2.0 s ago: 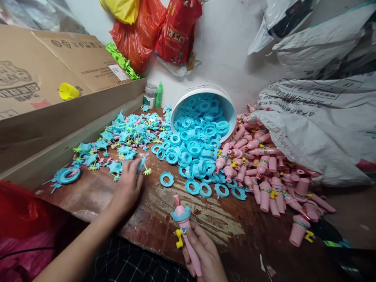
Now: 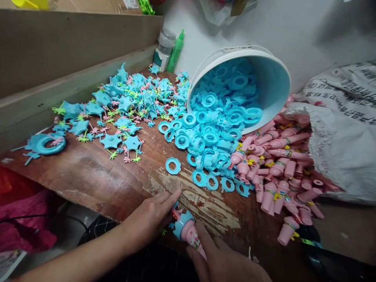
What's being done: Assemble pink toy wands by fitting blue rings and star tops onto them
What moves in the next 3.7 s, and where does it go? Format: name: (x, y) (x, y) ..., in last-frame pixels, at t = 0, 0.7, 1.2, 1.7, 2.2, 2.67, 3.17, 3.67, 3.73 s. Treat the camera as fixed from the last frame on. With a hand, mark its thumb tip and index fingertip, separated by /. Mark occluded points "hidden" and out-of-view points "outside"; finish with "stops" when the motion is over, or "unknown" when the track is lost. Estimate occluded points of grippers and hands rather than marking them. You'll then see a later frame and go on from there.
pink wand with yellow crank: (287, 231) (296, 233) (196, 224) (178, 235) (189, 227) (196, 229) (197, 232) (194, 223) (194, 221)
blue plastic ring: (173, 165) (176, 167) (185, 196) (174, 213) (185, 216) (195, 219) (189, 225) (184, 215) (183, 213)
blue star top: (174, 207) (196, 187) stops
blue star top: (132, 143) (132, 143) (132, 143) (132, 143) (147, 171) (166, 152) (168, 199) stops
left hand: (170, 211)/(184, 187) (172, 177)/(180, 171) (184, 182)/(180, 174) (163, 171)/(162, 152) (150, 172)/(154, 161) (168, 161)/(169, 140) (169, 203)/(181, 190) stops

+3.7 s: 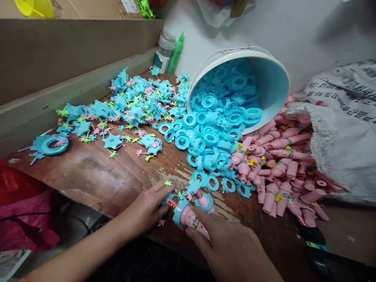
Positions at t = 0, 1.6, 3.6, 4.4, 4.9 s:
pink wand with yellow crank: (193, 221) (208, 221) stops
pink wand with yellow crank: hidden (171, 238) (188, 232) (199, 233) (197, 234)
blue plastic ring: (181, 212) (203, 213) stops
blue plastic ring: hidden (180, 147) (181, 213) (188, 219) (185, 221)
blue star top: (167, 200) (189, 187) stops
left hand: (167, 204)/(181, 190) (180, 164)/(186, 160) unknown
right hand: (188, 226)/(185, 219) (175, 250)/(170, 223) (190, 228)/(176, 226) (196, 236)/(189, 221) (191, 237)/(187, 219)

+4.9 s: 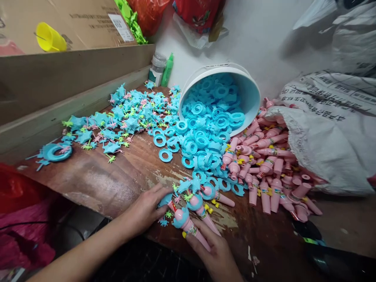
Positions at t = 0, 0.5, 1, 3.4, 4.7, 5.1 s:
pink wand with yellow crank: (192, 229) (189, 223) (212, 224) hidden hidden hidden
pink wand with yellow crank: hidden hidden hidden (217, 246) hidden (208, 236)
blue plastic ring: (181, 218) (180, 213) (200, 217) hidden hidden hidden
blue plastic ring: hidden hidden hidden (217, 225) hidden (197, 224)
blue star top: (166, 200) (165, 200) (178, 201) hidden hidden hidden
blue star top: hidden hidden hidden hidden (173, 180) (187, 203)
left hand: (165, 205)/(177, 193) (165, 205)/(177, 198) (170, 190)/(173, 174) (202, 206)/(202, 185) (155, 177)/(162, 158) (171, 202)/(183, 186)
right hand: (186, 231)/(183, 216) (193, 229)/(187, 215) (208, 225)/(204, 213) (202, 221)/(186, 244) unknown

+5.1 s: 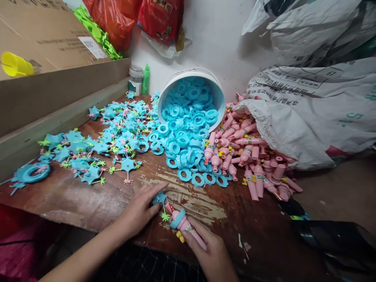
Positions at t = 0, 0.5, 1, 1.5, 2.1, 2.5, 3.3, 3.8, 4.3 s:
pink wand with yellow crank: (188, 227) (182, 224) (169, 204) (203, 206) stops
pink wand with yellow crank: hidden hidden hidden (260, 186) (250, 187) (179, 209) (173, 215) (182, 225) (182, 223)
blue plastic ring: (178, 219) (171, 216) (163, 199) (192, 194) stops
blue plastic ring: hidden hidden hidden (143, 139) (159, 169) (174, 192) (165, 207) (172, 217) (172, 216)
blue star top: (159, 197) (156, 197) (154, 193) (178, 185) stops
blue star top: hidden hidden hidden hidden hidden hidden (145, 188) (155, 203) (158, 200)
left hand: (157, 204)/(168, 186) (160, 206)/(169, 194) (159, 208)/(169, 191) (148, 153)/(147, 152) (159, 165)/(157, 161) (174, 186)/(173, 171) (146, 184)/(149, 181) (160, 207)/(168, 195) (158, 206)/(168, 194)
right hand: (183, 231)/(179, 218) (179, 230)/(177, 214) (174, 209)/(175, 218) (250, 186)/(254, 181) (242, 200)/(252, 187) (177, 212)/(174, 198) (171, 215)/(168, 210) (178, 225)/(174, 216) (177, 226)/(173, 218)

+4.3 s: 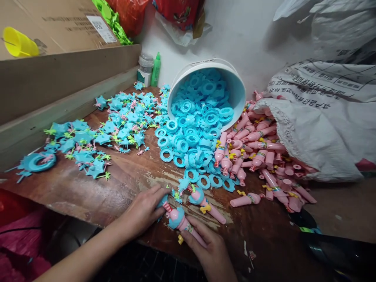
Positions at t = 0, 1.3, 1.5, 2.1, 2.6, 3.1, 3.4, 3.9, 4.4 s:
pink wand with yellow crank: (187, 226) (195, 214) stops
pink wand with yellow crank: (245, 201) (260, 213) (232, 214) (158, 249) (181, 216) (185, 232) stops
blue plastic ring: (177, 218) (186, 200) stops
blue plastic ring: (166, 154) (162, 148) (155, 158) (143, 224) (172, 204) (174, 220) (175, 224) (175, 226) (175, 223)
blue star top: (163, 200) (175, 183) stops
blue star top: hidden hidden hidden hidden (135, 171) (159, 199) (159, 203) stops
left hand: (162, 205)/(174, 194) (164, 168)/(167, 165) (161, 161)/(162, 149) (141, 181)/(143, 165) (129, 176)/(137, 163) (155, 209)/(167, 186) (156, 208)/(170, 190) (157, 209)/(170, 190) (159, 210)/(170, 189)
right hand: (182, 230)/(177, 219) (250, 205)/(259, 201) (229, 219)/(233, 200) (163, 234)/(154, 244) (177, 219)/(175, 200) (182, 235)/(176, 217) (181, 239)/(177, 222) stops

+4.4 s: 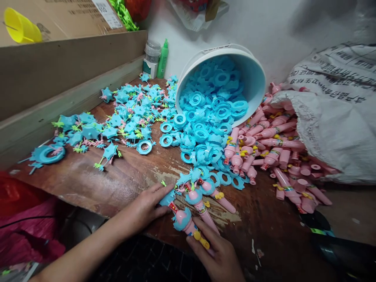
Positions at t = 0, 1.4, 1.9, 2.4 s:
pink wand with yellow crank: (219, 197) (207, 192) hidden hidden
pink wand with yellow crank: (193, 230) (208, 218) hidden hidden
blue plastic ring: (183, 219) (199, 209) hidden hidden
blue plastic ring: (145, 146) (144, 147) (144, 156) hidden
blue star top: (167, 198) (188, 195) hidden hidden
left hand: (167, 205)/(178, 185) (154, 166)/(157, 153) (152, 160)/(146, 164) (162, 171)/(163, 161)
right hand: (188, 236)/(185, 217) (200, 216)/(197, 198) unknown

